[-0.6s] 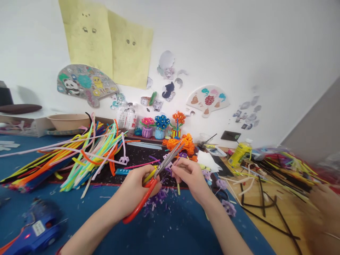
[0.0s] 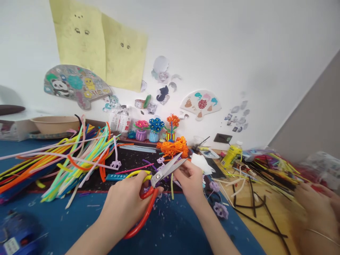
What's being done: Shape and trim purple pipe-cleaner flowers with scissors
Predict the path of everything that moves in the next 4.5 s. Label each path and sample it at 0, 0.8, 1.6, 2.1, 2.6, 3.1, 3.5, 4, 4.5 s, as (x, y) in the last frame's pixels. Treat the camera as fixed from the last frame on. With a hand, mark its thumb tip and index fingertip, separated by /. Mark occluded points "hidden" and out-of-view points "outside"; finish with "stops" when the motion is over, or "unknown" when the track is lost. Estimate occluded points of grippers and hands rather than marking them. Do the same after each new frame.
red and yellow handled scissors: (153, 182) (152, 183) (153, 184) (152, 184) (152, 184) (151, 184) (151, 184) (151, 184) (143, 172)
purple pipe-cleaner flower: (162, 184) (161, 187) (162, 186) (161, 186) (161, 186) (160, 186) (160, 186) (159, 187) (151, 199)
left hand: (156, 187)/(145, 188) (157, 188)/(146, 192) (156, 193)/(144, 198) (156, 192)/(143, 197) (155, 192)/(144, 199) (156, 194)/(142, 198) (155, 194)/(141, 196) (155, 189)/(140, 197) (153, 177)/(143, 187)

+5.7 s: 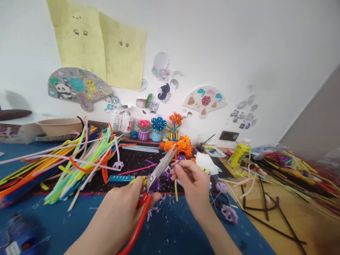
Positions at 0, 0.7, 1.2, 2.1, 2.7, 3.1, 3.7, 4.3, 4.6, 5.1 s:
red and yellow handled scissors: (148, 184) (154, 191) (155, 191) (153, 190) (150, 183) (150, 183) (154, 188) (154, 190) (150, 186) (158, 194)
purple pipe-cleaner flower: (156, 184) (160, 193) (161, 194) (164, 187) (165, 194) (165, 194) (166, 195) (167, 198) (170, 208) (168, 193)
left hand: (151, 192)/(141, 200) (158, 199)/(147, 204) (158, 200)/(147, 207) (157, 196)/(143, 205) (151, 196)/(142, 195) (153, 192)/(141, 196) (156, 197)/(144, 203) (157, 200)/(142, 207) (154, 200)/(145, 200) (160, 205)/(151, 209)
right hand: (177, 166)/(174, 172) (179, 168)/(175, 175) (179, 168)/(175, 173) (180, 165)/(177, 169) (177, 167)/(177, 169) (174, 168)/(175, 170) (175, 167)/(176, 171) (174, 173)/(175, 174) (176, 176)/(179, 181) (178, 172)/(177, 176)

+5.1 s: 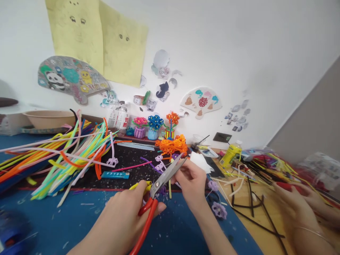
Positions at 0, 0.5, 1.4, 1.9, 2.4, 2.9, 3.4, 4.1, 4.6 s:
red and yellow handled scissors: (153, 191) (153, 189) (146, 182) (137, 177) (129, 167) (109, 164) (138, 174) (149, 185) (150, 185)
purple pipe-cleaner flower: (163, 190) (161, 191) (159, 188) (158, 201) (168, 236) (172, 169) (184, 155) (204, 154) (205, 154)
left hand: (154, 202)/(145, 205) (154, 202)/(143, 204) (151, 190)/(137, 198) (150, 178)/(141, 193) (148, 181)/(138, 181) (134, 168)/(123, 172) (149, 181)/(143, 190) (152, 194)/(143, 192) (152, 194)/(142, 194)
right hand: (173, 169)/(172, 173) (171, 170)/(170, 175) (171, 167)/(173, 173) (163, 172)/(166, 178) (150, 201)/(154, 207) (165, 177)/(163, 167) (176, 158)/(177, 163) (194, 156)/(193, 159) (194, 156)/(195, 158)

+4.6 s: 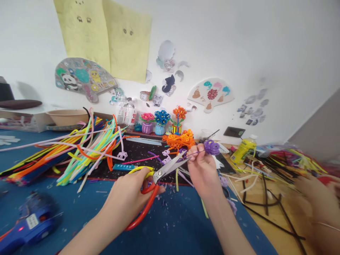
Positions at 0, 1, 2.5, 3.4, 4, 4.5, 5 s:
red and yellow handled scissors: (156, 177) (155, 179) (156, 179) (156, 180) (153, 177) (148, 170) (155, 176)
left hand: (158, 185)/(149, 185) (160, 188)/(147, 191) (158, 188)/(150, 185) (161, 191)/(145, 193) (159, 185)/(142, 190) (154, 179)/(144, 182) (156, 185)/(146, 182)

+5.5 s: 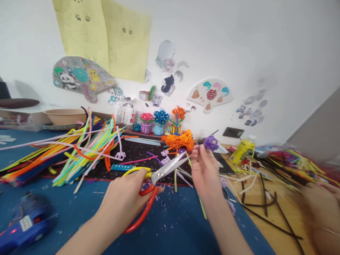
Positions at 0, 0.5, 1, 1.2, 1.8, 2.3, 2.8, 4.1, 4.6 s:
red and yellow handled scissors: (154, 178) (153, 179) (152, 176) (153, 177) (152, 177) (146, 170) (143, 173) (141, 164) (151, 172)
purple pipe-cleaner flower: (211, 144) (211, 143) (211, 144) (211, 144) (210, 144) (205, 143) (175, 153) (181, 152) (204, 146)
left hand: (156, 187)/(144, 186) (157, 186)/(142, 192) (153, 186)/(147, 180) (155, 187)/(147, 181) (155, 188)/(146, 184) (154, 177)/(139, 187) (156, 175)/(147, 194) (151, 168)/(147, 188) (153, 180)/(143, 180)
right hand: (201, 146)/(201, 147) (202, 146)/(202, 147) (201, 146)/(201, 148) (201, 146)/(201, 147) (201, 147)/(201, 147) (196, 146)/(197, 149) (167, 161)/(168, 161) (166, 162)/(168, 165) (184, 151)/(186, 153)

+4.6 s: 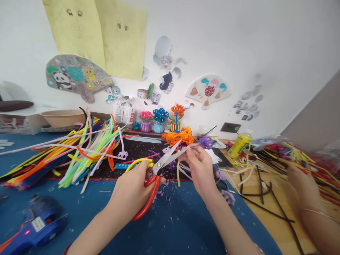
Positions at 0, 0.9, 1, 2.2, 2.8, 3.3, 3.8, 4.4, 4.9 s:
red and yellow handled scissors: (156, 169) (156, 171) (156, 171) (156, 172) (150, 167) (149, 163) (147, 163) (147, 166) (151, 166)
purple pipe-cleaner flower: (206, 142) (208, 144) (206, 143) (203, 141) (204, 142) (207, 144) (189, 149) (188, 152) (192, 153)
left hand: (157, 177)/(148, 177) (157, 178)/(148, 178) (157, 178)/(148, 178) (156, 180)/(146, 181) (154, 174)/(142, 180) (153, 170)/(144, 167) (159, 167)/(153, 177) (161, 169)/(155, 188) (157, 172)/(151, 174)
right hand: (187, 148)/(189, 150) (190, 149)/(192, 151) (190, 149)/(192, 151) (189, 149)/(190, 151) (190, 148)/(192, 151) (189, 148)/(192, 154) (172, 159)/(177, 166) (164, 168)/(166, 168) (163, 167)/(163, 168)

